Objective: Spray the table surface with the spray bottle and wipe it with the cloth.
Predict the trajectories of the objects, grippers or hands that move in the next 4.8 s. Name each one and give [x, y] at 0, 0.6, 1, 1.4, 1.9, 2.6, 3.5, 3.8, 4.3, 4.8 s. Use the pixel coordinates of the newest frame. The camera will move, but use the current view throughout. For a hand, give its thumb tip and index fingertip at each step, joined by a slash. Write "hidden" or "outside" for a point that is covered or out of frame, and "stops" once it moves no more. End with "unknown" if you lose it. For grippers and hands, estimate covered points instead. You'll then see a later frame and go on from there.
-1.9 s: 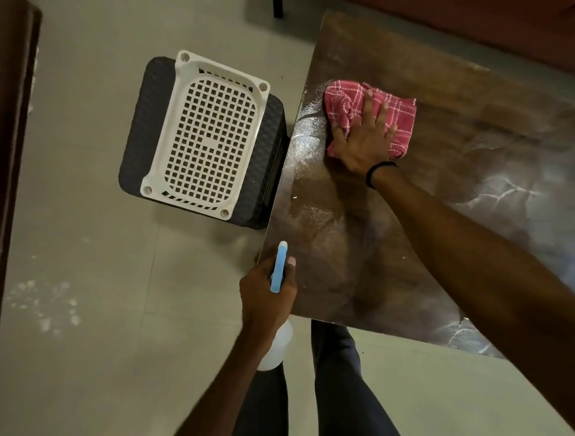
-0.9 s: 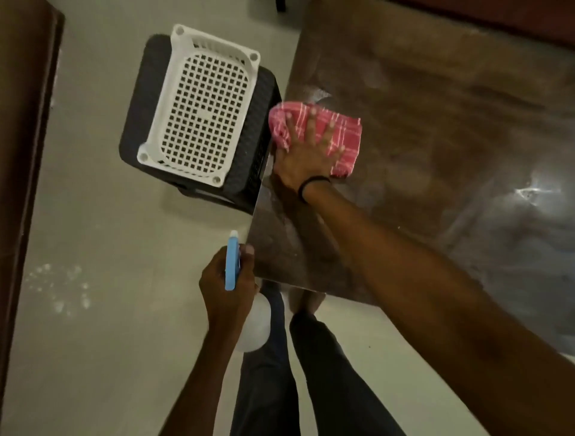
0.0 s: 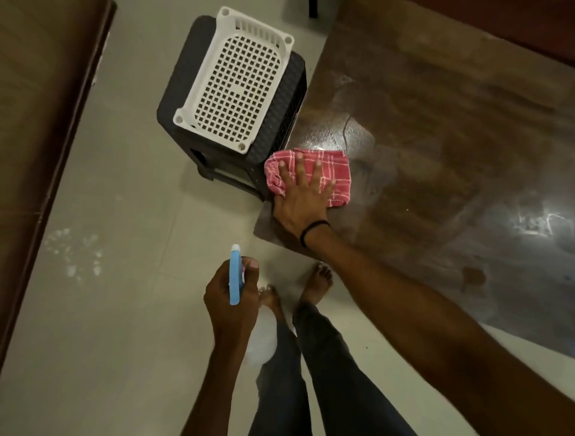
red checkered cloth: [308, 175] [299, 250] [357, 256] [370, 256] [397, 267] [401, 233] [476, 263] [461, 293] [490, 283] [486, 255]
white spray bottle with blue head: [248, 307] [257, 316] [297, 301] [329, 276] [367, 280] [375, 280] [404, 295] [421, 295] [410, 296] [417, 268]
left hand: [256, 263]/[247, 270] [268, 272]/[259, 277] [314, 258]/[305, 269] [352, 237]/[341, 241] [397, 245]/[393, 247] [403, 249]/[398, 254] [431, 268]/[426, 268] [448, 267]/[446, 269] [441, 270]/[430, 269] [439, 237]/[437, 240]
right hand: [277, 193]/[286, 163] [269, 276]/[276, 245] [328, 264]/[347, 238] [336, 260]/[357, 237] [353, 264]/[370, 247] [359, 238]/[385, 214] [451, 255]/[481, 245] [440, 286]/[463, 278] [467, 263]/[486, 256] [463, 246]/[474, 220]

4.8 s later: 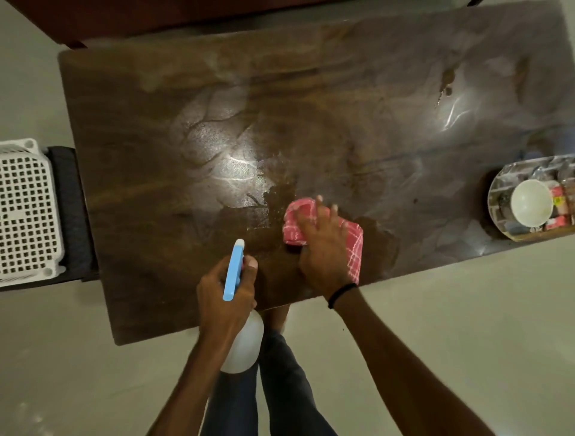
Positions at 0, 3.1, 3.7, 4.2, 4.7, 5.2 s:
red checkered cloth: [323, 236] hidden [252, 108] [293, 111] [332, 114] [328, 233]
white spray bottle with blue head: [238, 309] hidden hidden [288, 187] [285, 219] [261, 259]

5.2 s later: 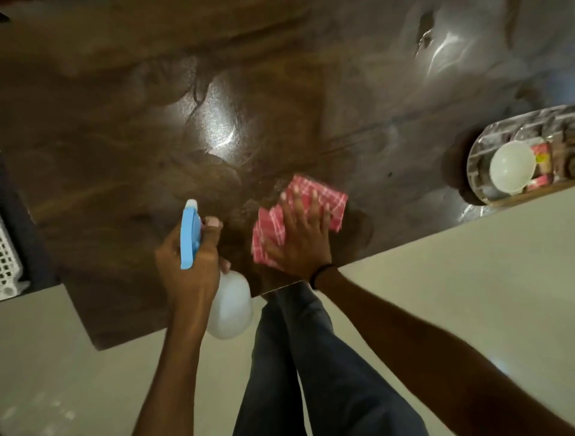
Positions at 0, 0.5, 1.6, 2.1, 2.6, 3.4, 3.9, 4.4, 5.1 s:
red checkered cloth: [298, 219] [329, 247] [378, 179] [359, 161] [357, 166] [339, 104] [313, 79] [299, 45] [299, 9]
white spray bottle with blue head: [212, 272] [253, 282] [306, 259] [321, 224] [328, 187] [291, 137] [287, 111] [282, 83] [272, 85]
left hand: [212, 218]/[202, 222] [268, 228]/[263, 235] [323, 219]/[313, 226] [328, 188]/[328, 190] [339, 143]/[331, 155] [299, 108]/[293, 110] unknown
right hand: [262, 239]/[287, 197] [297, 257]/[325, 223] [345, 172]/[384, 154] [329, 162]/[357, 133] [321, 171]/[344, 142] [304, 110]/[329, 78] [277, 91]/[302, 56] [268, 48]/[286, 12] [268, 6]/outside

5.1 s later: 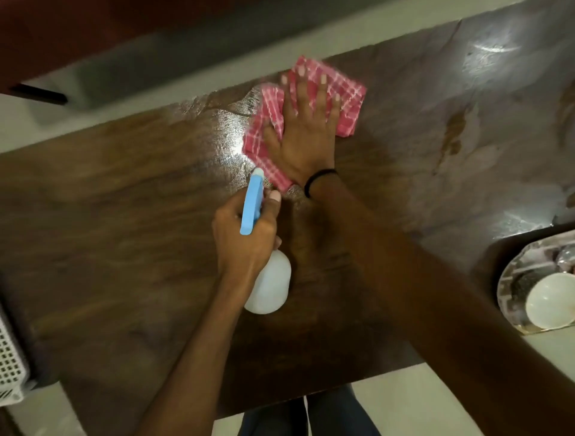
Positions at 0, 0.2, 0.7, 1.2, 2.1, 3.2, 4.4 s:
red checkered cloth: [303, 120] [304, 172] [328, 194] [422, 145] [429, 109] [411, 64] [399, 176]
white spray bottle with blue head: [261, 245] [259, 247] [280, 264] [347, 289] [402, 282] [379, 248] [391, 283]
left hand: [274, 192]/[270, 206] [271, 194]/[268, 212] [294, 208]/[290, 228] [357, 233]/[352, 243] [406, 226]/[400, 233] [378, 190]/[372, 209] [391, 224]/[387, 246]
right hand: [266, 123]/[292, 83] [264, 191]/[278, 153] [288, 209]/[299, 174] [425, 122]/[415, 128] [380, 135]/[392, 94] [379, 85]/[376, 48] [376, 200]/[358, 174]

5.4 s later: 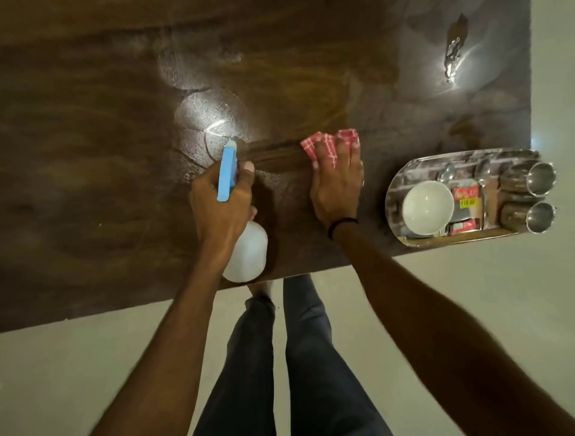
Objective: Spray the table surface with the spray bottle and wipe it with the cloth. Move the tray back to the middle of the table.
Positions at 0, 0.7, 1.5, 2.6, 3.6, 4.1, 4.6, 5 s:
red checkered cloth: [332, 151] [357, 216] [355, 110] [399, 65] stops
white spray bottle with blue head: [237, 215] [234, 263] [290, 174] [345, 58] stops
steel tray with bowl, cups and spoons: [464, 198] [464, 198] [464, 198] [464, 198] [431, 199] [275, 216] [272, 223] [266, 222]
left hand: [249, 163]/[242, 175] [250, 212]/[244, 226] [313, 119]/[308, 136] [378, 91]/[322, 74] [356, 201]/[361, 198] [189, 234]/[192, 223] [187, 236]/[193, 228] [231, 159]/[210, 135]
right hand: [319, 164]/[322, 139] [343, 222]/[353, 204] [340, 118]/[344, 91] [533, 83]/[518, 92] [549, 160]/[527, 176] [377, 158]/[369, 180] [373, 168]/[361, 191] [389, 121]/[405, 121]

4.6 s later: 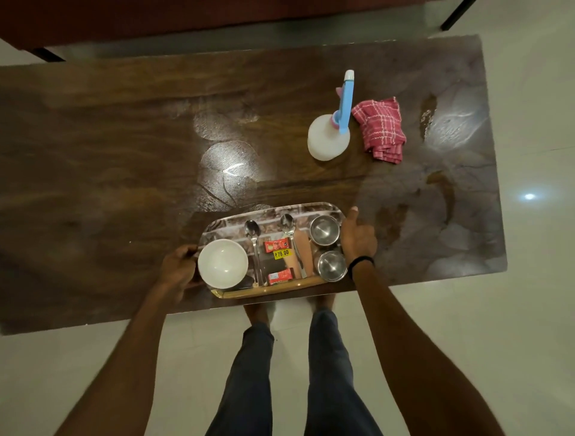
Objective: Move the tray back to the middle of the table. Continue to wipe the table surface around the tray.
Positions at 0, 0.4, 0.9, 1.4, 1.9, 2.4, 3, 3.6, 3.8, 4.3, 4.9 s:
red checkered cloth: [380, 129] [380, 129] [407, 131] [444, 143] [443, 145] [403, 67] [361, 77] [459, 56] [449, 59] [476, 49] [470, 142]
white spray bottle with blue head: [333, 125] [333, 125] [332, 118] [387, 139] [384, 156] [355, 136] [347, 118] [402, 115] [414, 112] [435, 123] [453, 154]
left hand: [198, 256]/[204, 249] [241, 194]/[226, 176] [358, 119]/[335, 122] [394, 113]/[391, 109] [395, 119]/[390, 128] [353, 102]/[352, 111] [345, 84]/[343, 98] [406, 81]/[399, 92] [420, 78]/[413, 86] [444, 88]/[433, 97] [464, 121]/[456, 125]
right hand: [356, 207]/[349, 227] [370, 171]/[385, 172] [393, 147]/[393, 125] [428, 156]/[433, 136] [425, 155]/[434, 136] [385, 72]/[387, 58] [343, 103]/[335, 72] [447, 66]/[448, 44] [434, 71]/[433, 49] [461, 59]/[460, 38] [451, 155]/[459, 132]

